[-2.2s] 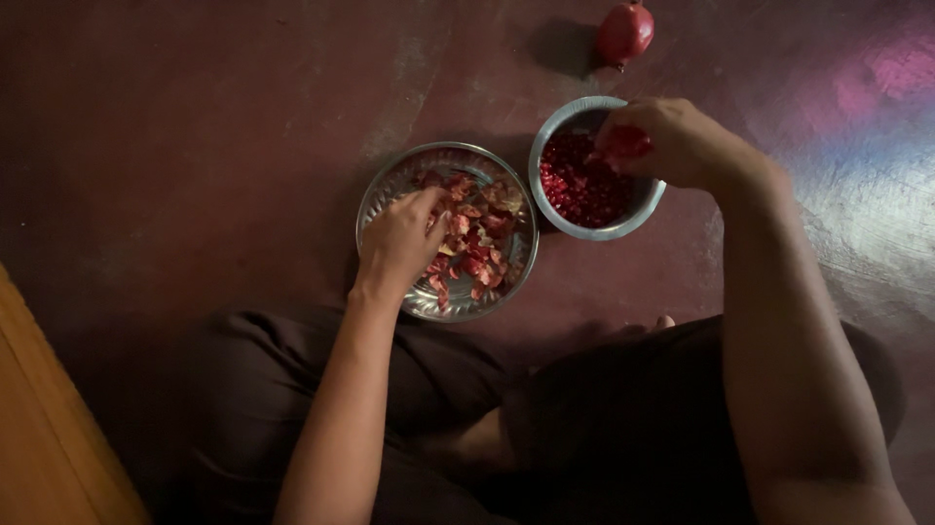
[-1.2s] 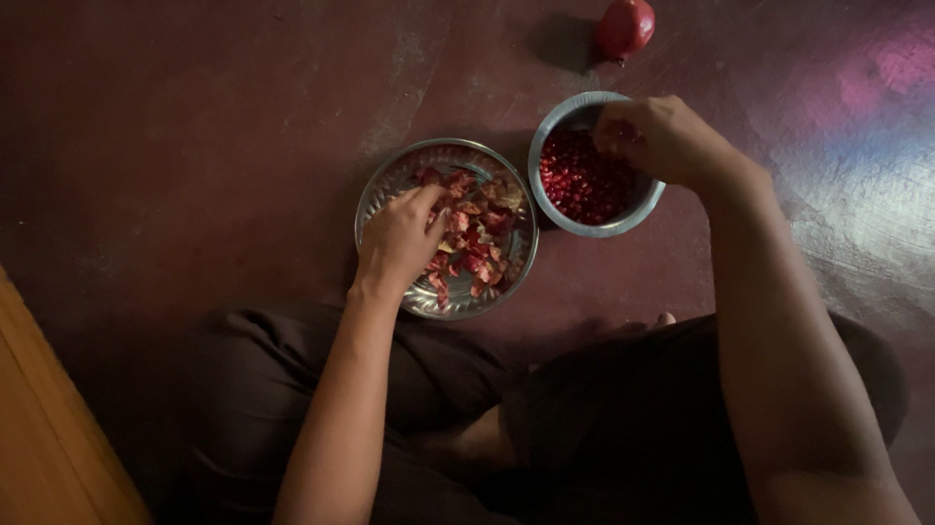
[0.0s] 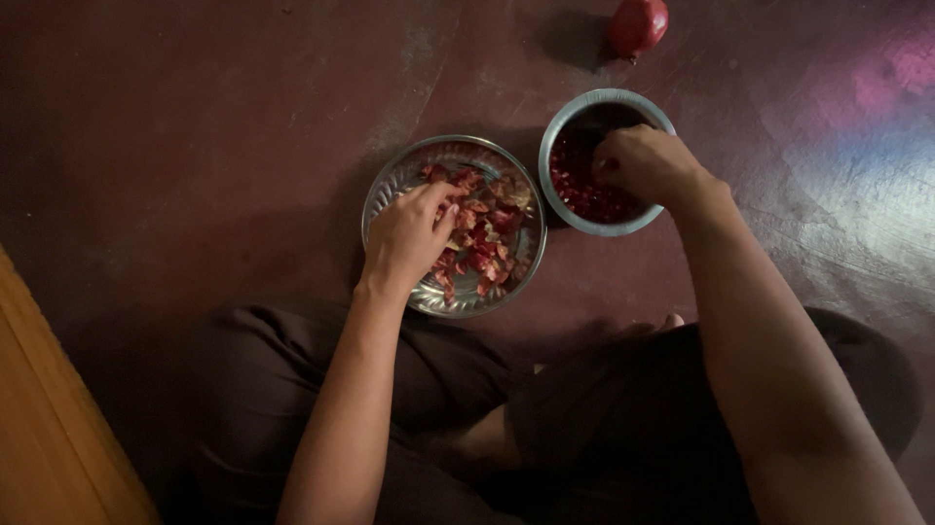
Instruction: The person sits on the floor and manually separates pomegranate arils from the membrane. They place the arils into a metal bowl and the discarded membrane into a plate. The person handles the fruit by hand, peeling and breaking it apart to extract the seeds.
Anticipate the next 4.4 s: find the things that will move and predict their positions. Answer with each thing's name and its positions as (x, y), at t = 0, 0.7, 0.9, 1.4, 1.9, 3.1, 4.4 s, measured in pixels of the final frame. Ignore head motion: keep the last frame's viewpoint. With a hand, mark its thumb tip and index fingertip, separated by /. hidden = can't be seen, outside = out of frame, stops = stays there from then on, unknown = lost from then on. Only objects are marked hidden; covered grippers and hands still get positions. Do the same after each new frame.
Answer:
left hand: (452, 207)/(452, 194) (453, 208)/(452, 195) (455, 207)/(452, 194) (454, 206)/(453, 194) (455, 207)/(452, 194) (455, 207)/(452, 193) (499, 217)/(493, 196)
right hand: (607, 173)/(596, 168) (605, 163)/(600, 157) (605, 171)/(594, 165) (608, 171)/(590, 166) (621, 139)/(613, 140) (599, 173)/(588, 168) (503, 204)/(509, 209)

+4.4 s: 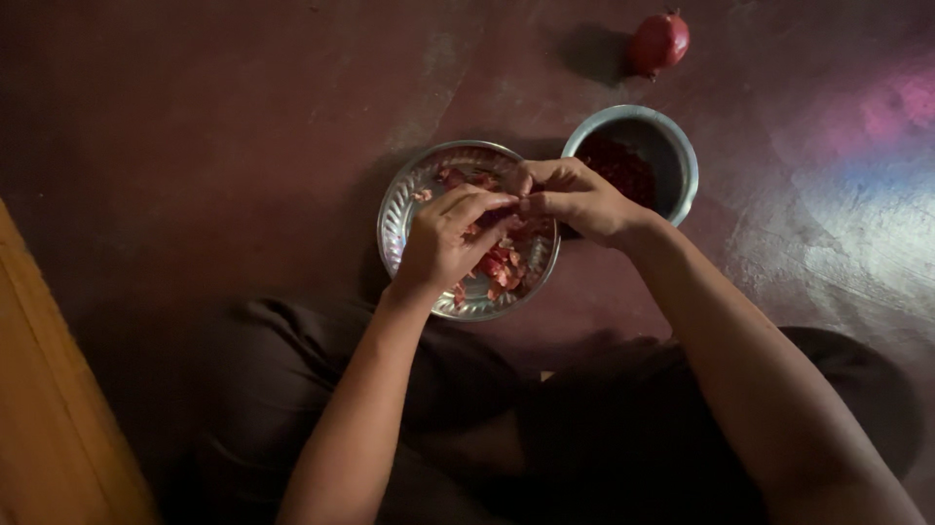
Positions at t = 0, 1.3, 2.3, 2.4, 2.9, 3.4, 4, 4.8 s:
left hand: (518, 218)/(513, 196) (498, 200)/(492, 184) (483, 217)/(496, 195) stops
right hand: (523, 206)/(528, 211) (506, 194)/(506, 167) (644, 148)/(634, 148) (643, 165)/(630, 166) (627, 189)/(610, 181) (626, 184)/(613, 178) (632, 169)/(635, 164) (593, 198)/(579, 194)

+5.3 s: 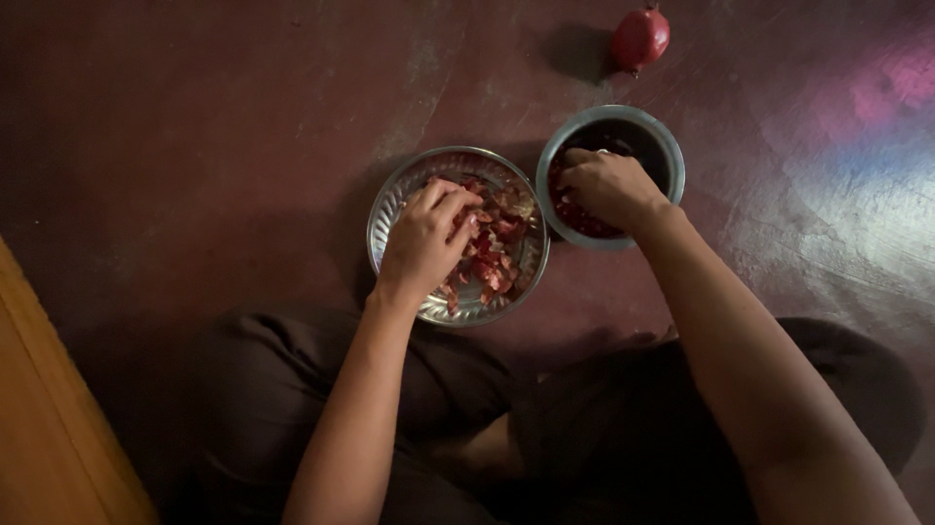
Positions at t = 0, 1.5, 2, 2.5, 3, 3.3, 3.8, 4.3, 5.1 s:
metal bowl of pomegranate arils: (611, 176) (611, 176) (611, 176) (611, 176) (611, 176) (611, 176) (611, 176) (634, 203) (658, 177)
left hand: (475, 218)/(474, 203) (475, 218)/(475, 203) (464, 216)/(469, 198) (445, 203)/(445, 188) (434, 202)/(436, 179) (446, 217)/(455, 194) (451, 210)/(453, 195) (455, 224)/(448, 206) (444, 216)/(435, 194)
right hand: (576, 183)/(559, 186) (579, 214)/(564, 196) (623, 178)/(616, 139) (594, 230)/(571, 168) (621, 190)/(599, 165) (633, 176)/(616, 169) (623, 182)/(612, 173) (670, 194)/(644, 165) (669, 201)/(642, 190)

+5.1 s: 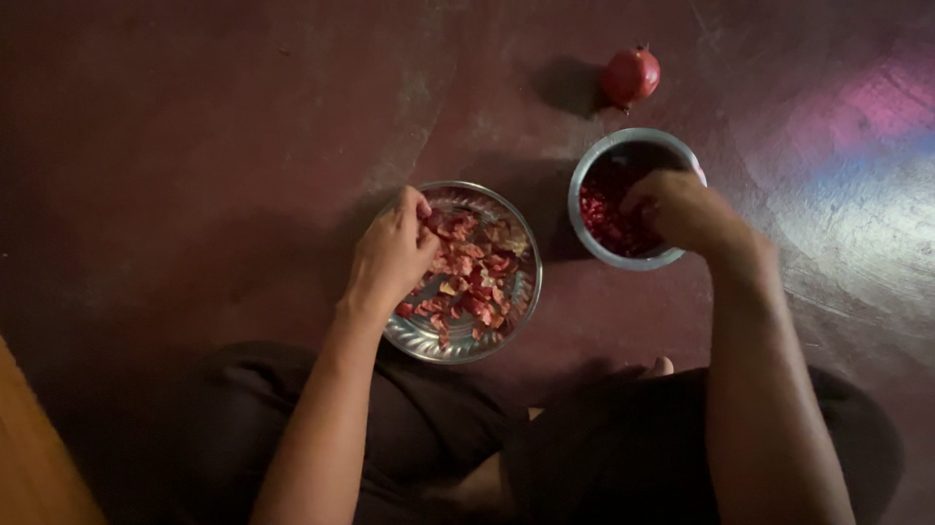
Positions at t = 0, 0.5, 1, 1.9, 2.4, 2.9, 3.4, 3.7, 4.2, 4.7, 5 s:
whole red pomegranate: (630, 77) (630, 80) (506, 165) (483, 248) (489, 257) (489, 260) (495, 257) (487, 260) (487, 250) (492, 242) (490, 242)
left hand: (430, 234)/(421, 213) (432, 228)/(425, 203) (435, 197)/(423, 171) (457, 261)/(448, 236) (456, 258)/(458, 269) (468, 263)/(464, 264) (467, 262)/(464, 262) (464, 259)/(463, 240) (436, 268)/(431, 273) (442, 276)/(432, 253) (465, 256)/(454, 255)
right hand: (654, 220)/(627, 209) (615, 107)/(667, 34) (505, 212)/(504, 140) (490, 276)/(466, 214) (502, 272)/(466, 227) (507, 287)/(468, 233) (500, 290)/(466, 224) (492, 294)/(464, 225) (482, 266)/(459, 225) (495, 276)/(475, 207) (492, 273)/(477, 208)

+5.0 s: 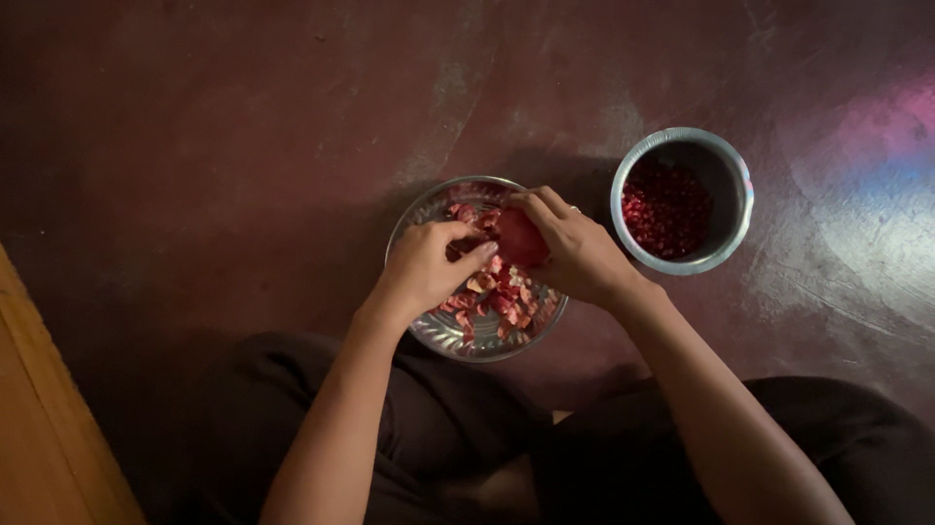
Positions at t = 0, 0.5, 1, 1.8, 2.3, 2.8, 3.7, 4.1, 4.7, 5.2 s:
whole red pomegranate: (522, 236) (512, 234) (509, 241) (520, 219) (524, 223) (509, 235) (512, 241) (513, 253) (511, 270) (504, 260)
left hand: (493, 249)/(482, 247) (481, 222)/(485, 237) (480, 225)/(472, 220) (489, 212)/(486, 220) (482, 223)/(481, 205) (497, 239)/(485, 247) (491, 238)/(484, 237) (487, 258)/(481, 245) stops
right hand: (520, 267)/(508, 200) (514, 255)/(496, 191) (515, 269)/(506, 197) (502, 250)/(525, 188) (511, 265)/(513, 185) (506, 264)/(502, 194) (505, 267)/(496, 207) (503, 284)/(486, 219) (520, 317)/(489, 233) (511, 300)/(477, 222)

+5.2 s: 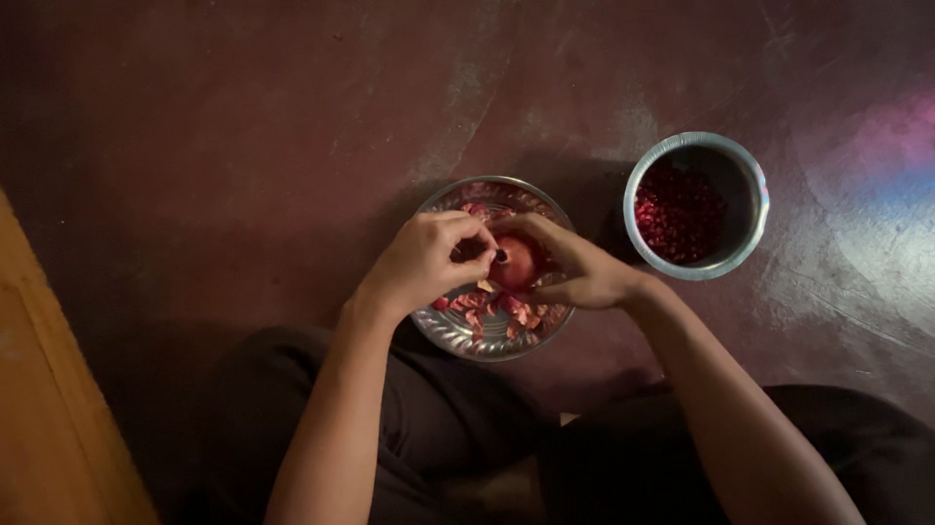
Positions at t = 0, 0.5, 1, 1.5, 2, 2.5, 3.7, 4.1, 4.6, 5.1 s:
whole red pomegranate: (514, 261) (524, 226) (526, 216) (525, 202) (524, 216) (521, 223) (481, 257) (476, 272) (477, 267) (485, 252)
left hand: (493, 257)/(491, 246) (468, 209)/(477, 197) (510, 250)/(512, 264) (499, 236)/(504, 210) (496, 239)/(495, 239) (496, 248)/(475, 218) (498, 217)/(483, 218) (488, 220)/(500, 250) (482, 220)/(496, 261) (492, 214)/(484, 246)
right hand: (521, 301)/(488, 223) (540, 212)/(520, 199) (550, 197)/(527, 194) (527, 218)/(539, 171) (524, 212)/(525, 185) (522, 213)/(521, 194) (519, 264)/(508, 226) (503, 277)/(504, 255) (500, 267)/(499, 247) (524, 253)/(519, 228)

